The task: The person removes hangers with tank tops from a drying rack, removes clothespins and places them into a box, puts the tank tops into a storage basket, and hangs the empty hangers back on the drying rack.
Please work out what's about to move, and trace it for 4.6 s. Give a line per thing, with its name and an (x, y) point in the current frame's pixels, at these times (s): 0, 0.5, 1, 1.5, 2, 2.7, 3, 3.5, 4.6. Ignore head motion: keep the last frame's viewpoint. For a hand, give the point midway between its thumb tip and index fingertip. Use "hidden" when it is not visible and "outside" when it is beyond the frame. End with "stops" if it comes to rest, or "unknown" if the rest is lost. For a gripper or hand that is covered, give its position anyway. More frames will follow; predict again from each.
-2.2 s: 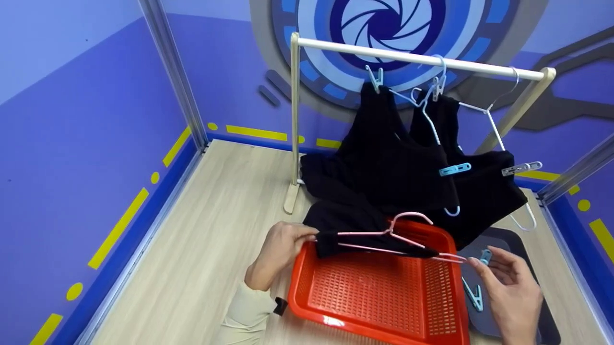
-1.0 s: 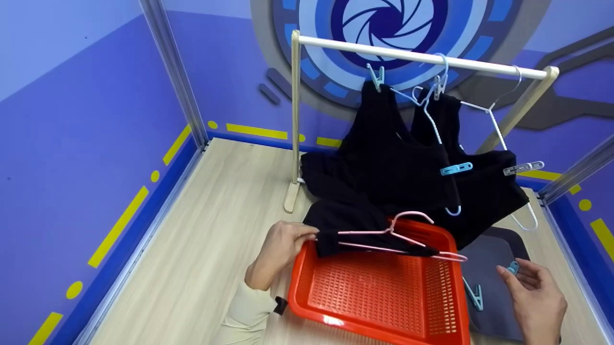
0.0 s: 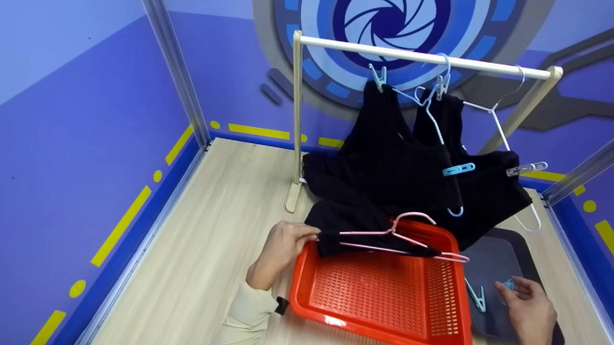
blue clothespin: (508, 285) (504, 292) (503, 295) (502, 298) (502, 299) (501, 305) stops
right hand: (509, 283) (504, 290) (504, 294) (503, 295) (503, 295) (515, 281) (508, 263) (475, 250) (400, 238)

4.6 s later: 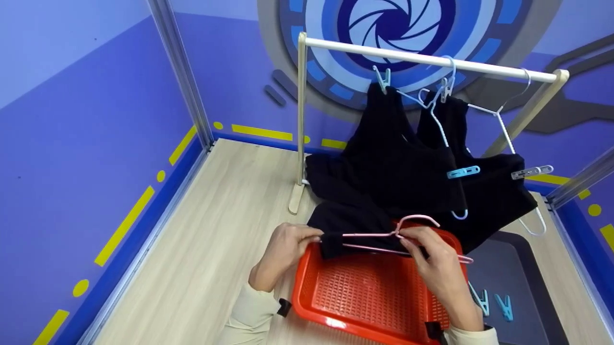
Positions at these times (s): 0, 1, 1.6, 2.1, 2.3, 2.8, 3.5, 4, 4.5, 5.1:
pink wire hanger: (394, 242) (401, 249) (405, 256) (418, 254) (422, 253) (430, 251) (431, 245) (433, 242) (424, 245) (412, 250)
black tank top: (352, 220) (353, 222) (354, 224) (353, 224) (352, 224) (351, 223) (352, 227) (353, 227) (357, 235) (362, 233)
left hand: (325, 240) (333, 234) (339, 244) (320, 236) (317, 234) (312, 232) (327, 240) (332, 245) (347, 260) (344, 234)
right hand: (404, 241) (413, 251) (415, 258) (437, 255) (441, 253) (450, 248) (450, 245) (453, 245) (446, 248) (431, 254)

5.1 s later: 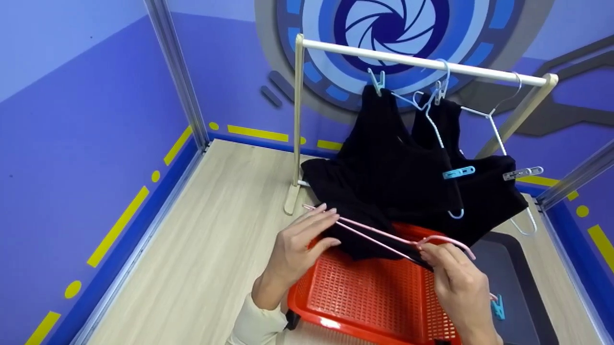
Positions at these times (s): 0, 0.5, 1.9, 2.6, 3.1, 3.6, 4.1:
pink wire hanger: (408, 249) (403, 256) (385, 251) (366, 243) (341, 228) (322, 201) (319, 201)
left hand: (341, 233) (345, 241) (334, 244) (312, 238) (291, 233) (289, 236) (304, 243)
right hand: (426, 254) (416, 258) (439, 267) (463, 261) (470, 264) (454, 267) (435, 273)

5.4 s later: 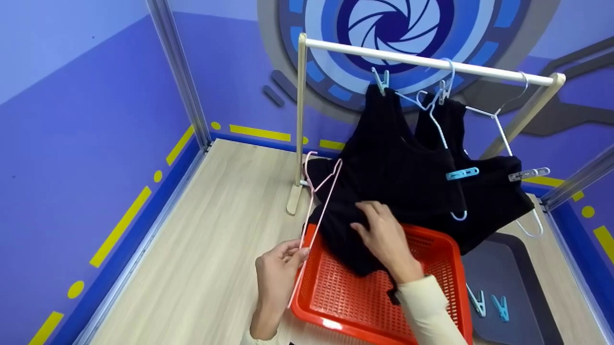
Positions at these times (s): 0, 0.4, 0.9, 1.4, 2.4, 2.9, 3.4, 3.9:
black tank top: (350, 235) (350, 236) (347, 223) (356, 204) (348, 239) (345, 242) (346, 241) (360, 238)
right hand: (357, 218) (342, 218) (354, 205) (385, 180) (342, 264) (342, 220) (351, 212) (382, 194)

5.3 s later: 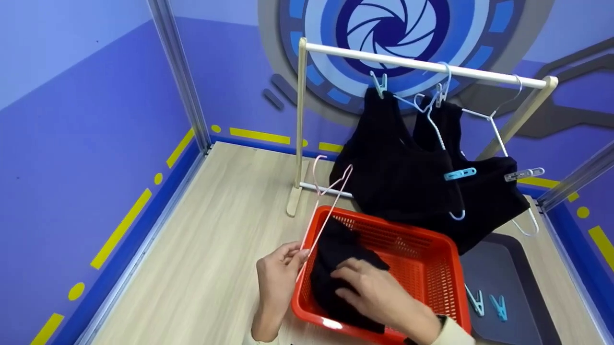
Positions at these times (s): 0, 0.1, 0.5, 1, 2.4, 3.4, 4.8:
pink wire hanger: (322, 207) (323, 207) (327, 208) (326, 205) (329, 171) (323, 123) (324, 109)
black tank top: (345, 269) (365, 275) stops
left hand: (311, 251) (311, 250) (312, 250) (311, 249) (312, 216) (309, 168) (313, 147)
right hand: (339, 285) (349, 277) (405, 260) (458, 262) (460, 279) stops

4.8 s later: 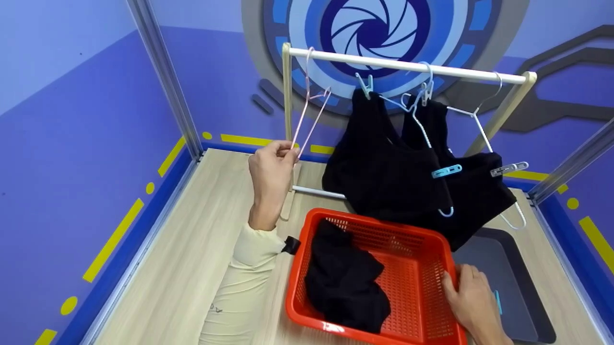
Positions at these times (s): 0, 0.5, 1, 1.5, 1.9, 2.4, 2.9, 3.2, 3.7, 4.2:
left hand: (300, 150) (303, 151) (302, 149) (298, 144) (313, 146) (345, 168) (367, 179) (389, 185) (434, 186) (443, 187)

